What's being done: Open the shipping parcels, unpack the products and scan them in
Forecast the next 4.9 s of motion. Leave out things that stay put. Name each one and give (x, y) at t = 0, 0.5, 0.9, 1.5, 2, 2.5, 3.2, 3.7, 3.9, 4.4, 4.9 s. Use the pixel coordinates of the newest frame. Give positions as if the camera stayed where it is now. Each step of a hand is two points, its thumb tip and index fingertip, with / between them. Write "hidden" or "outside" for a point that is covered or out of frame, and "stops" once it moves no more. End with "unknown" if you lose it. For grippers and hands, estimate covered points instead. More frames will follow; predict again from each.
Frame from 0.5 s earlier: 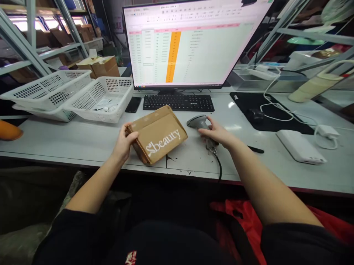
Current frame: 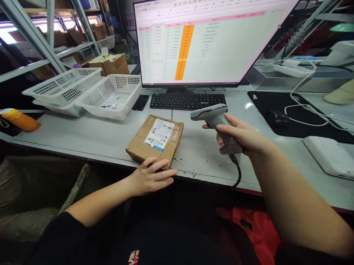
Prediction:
brown cardboard parcel with yellow tape: (156, 141) (152, 142) (146, 144) (140, 143) (136, 147) (138, 146) (142, 133) (150, 123) (149, 123) (147, 127) (147, 126)
grey handheld barcode scanner: (217, 124) (183, 132) (179, 133) (203, 121) (200, 131) stops
black utility knife: (264, 153) (264, 153) (264, 153) (264, 153) (264, 153) (264, 153) (264, 153) (252, 152) (261, 158) (181, 149) (180, 145)
left hand: (166, 178)/(172, 180) (169, 182)/(173, 181) (161, 177)/(160, 169) (127, 161)/(116, 152) (129, 163)/(114, 158) (127, 164)/(114, 158) (121, 109)/(122, 107) (174, 144)/(166, 121) (163, 138)/(160, 125) (150, 140)/(151, 130) (152, 136)/(151, 128)
right hand: (212, 127)/(207, 117) (187, 146)/(171, 121) (191, 151)/(167, 127) (195, 125)/(191, 113) (212, 115)/(207, 114) (207, 107)/(204, 105) (166, 150)/(166, 126) (254, 147)/(253, 150) (256, 157)/(258, 159) (182, 150)/(170, 146) (167, 145)/(157, 141)

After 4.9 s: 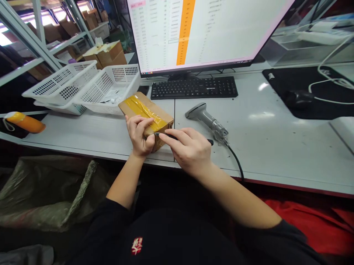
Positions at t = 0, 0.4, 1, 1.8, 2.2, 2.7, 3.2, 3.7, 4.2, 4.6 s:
brown cardboard parcel with yellow tape: (147, 119) (146, 120) (147, 119) (151, 122) (157, 123) (158, 122) (159, 122) (161, 122) (161, 122) (164, 122)
black utility knife: (183, 138) (184, 133) (187, 126) (172, 113) (177, 125) (187, 150) (189, 151) (198, 153) (217, 136) (205, 154)
left hand: (153, 130)/(152, 121) (151, 129)/(152, 124) (154, 133)/(155, 122) (142, 144)/(129, 124) (159, 145)/(153, 134) (156, 144)/(157, 133) (159, 144)/(161, 134) (162, 141)/(163, 133) (166, 142)/(166, 134) (140, 109)/(139, 98)
right hand: (169, 139)/(158, 135) (194, 125)/(184, 121) (187, 128)/(177, 124) (169, 101)/(170, 100) (188, 137)/(177, 128) (180, 148)/(167, 145) (182, 149)/(168, 146) (189, 148)/(178, 145) (199, 136)/(190, 132) (204, 143)/(197, 140)

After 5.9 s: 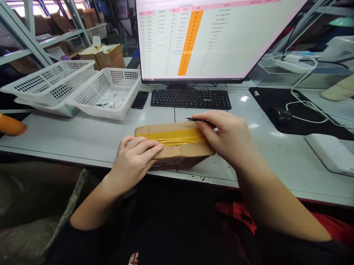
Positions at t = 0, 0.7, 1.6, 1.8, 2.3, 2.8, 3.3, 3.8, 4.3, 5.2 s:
brown cardboard parcel with yellow tape: (174, 144) (167, 142) (172, 144) (175, 148) (175, 153) (170, 146) (178, 148) (172, 140) (169, 139) (166, 148)
black utility knife: (204, 121) (208, 148) (289, 145) (274, 147) (266, 148) stops
light blue product box: hidden hidden hidden hidden hidden (172, 139) (179, 140) (172, 138) (166, 138) (172, 121)
left hand: (156, 154)/(162, 146) (157, 156)/(163, 153) (159, 159)/(162, 150) (163, 149)/(163, 135) (168, 133)/(178, 125) (167, 117)/(173, 116) (182, 167)/(164, 159) (127, 156)/(120, 161) (161, 164)/(150, 144) (154, 162)/(144, 144)
right hand: (198, 121)/(189, 120) (166, 146)/(163, 149) (238, 136)/(228, 136) (248, 133)/(243, 134) (200, 140)/(190, 137) (184, 158)/(183, 153) (188, 138)/(179, 122) (210, 135)/(199, 123) (182, 132)/(171, 134) (193, 126)/(169, 99)

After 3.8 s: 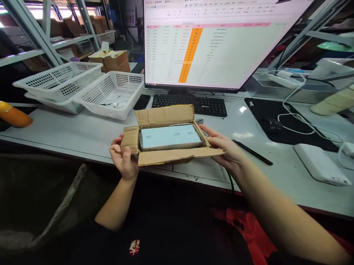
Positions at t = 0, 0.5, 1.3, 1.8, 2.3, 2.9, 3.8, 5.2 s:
brown cardboard parcel with yellow tape: (169, 138) (167, 138) (163, 145) (148, 132) (142, 130) (119, 129) (87, 128) (87, 128)
grey handheld barcode scanner: (200, 123) (200, 123) (200, 123) (200, 123) (200, 123) (200, 123) (182, 120) (219, 129)
light blue product box: (169, 136) (164, 136) (169, 119) (150, 111) (151, 68) (161, 132) (159, 135) (160, 143)
left hand: (127, 150)/(121, 155) (158, 161)/(149, 144) (152, 159)/(144, 143) (116, 146)/(78, 116) (138, 129)/(137, 126) unknown
right hand: (204, 137)/(195, 126) (178, 132)/(169, 134) (187, 125)/(168, 102) (165, 112)/(148, 97) (174, 65)/(164, 55) (162, 150)/(154, 145) (176, 126)/(172, 115) (205, 116)/(202, 111)

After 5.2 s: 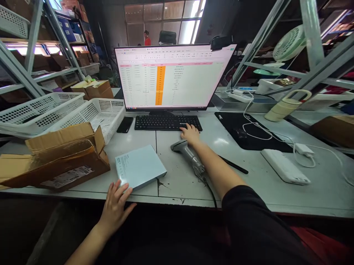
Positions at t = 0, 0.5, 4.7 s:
light blue product box: (141, 167) (136, 173) hidden
left hand: (131, 199)/(132, 189) (122, 199)/(117, 193) unknown
right hand: (183, 132)/(180, 128) (167, 157)/(158, 139) (240, 140)/(240, 134)

